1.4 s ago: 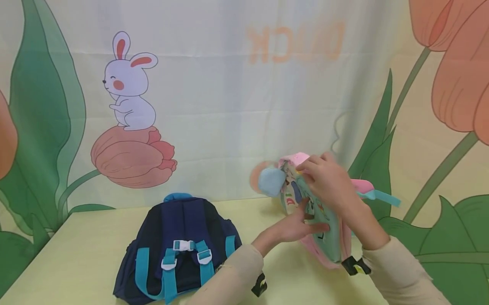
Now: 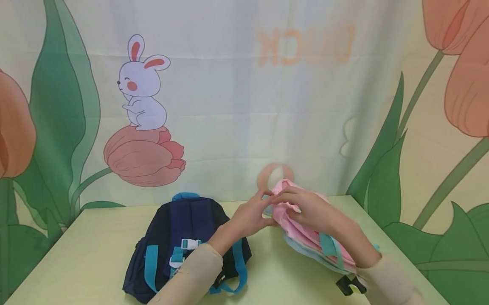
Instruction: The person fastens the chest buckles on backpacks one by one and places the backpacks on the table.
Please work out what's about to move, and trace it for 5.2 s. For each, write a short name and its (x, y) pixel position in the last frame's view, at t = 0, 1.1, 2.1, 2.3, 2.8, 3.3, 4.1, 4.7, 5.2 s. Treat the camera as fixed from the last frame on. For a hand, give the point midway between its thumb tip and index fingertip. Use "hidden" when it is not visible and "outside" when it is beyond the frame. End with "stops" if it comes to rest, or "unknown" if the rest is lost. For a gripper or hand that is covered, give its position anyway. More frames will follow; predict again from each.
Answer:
pink and mint backpack: (313, 229) (317, 237) stops
left hand: (279, 205) (277, 228) (317, 229) (321, 231) (320, 234) (313, 236) (312, 231) (313, 228) (312, 226)
right hand: (276, 202) (307, 214) (330, 217) (333, 218) (336, 223) (334, 228) (328, 230) (320, 229) (319, 227)

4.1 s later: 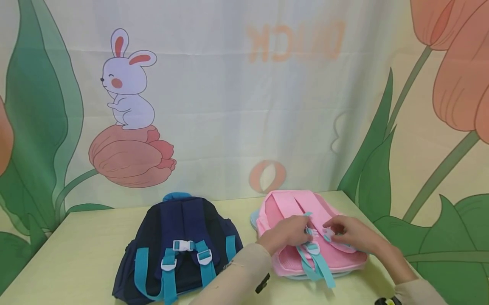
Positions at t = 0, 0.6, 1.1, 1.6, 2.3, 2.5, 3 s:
right hand: (321, 226) (313, 226) (312, 223) (309, 224) (308, 227) (306, 226) (309, 223)

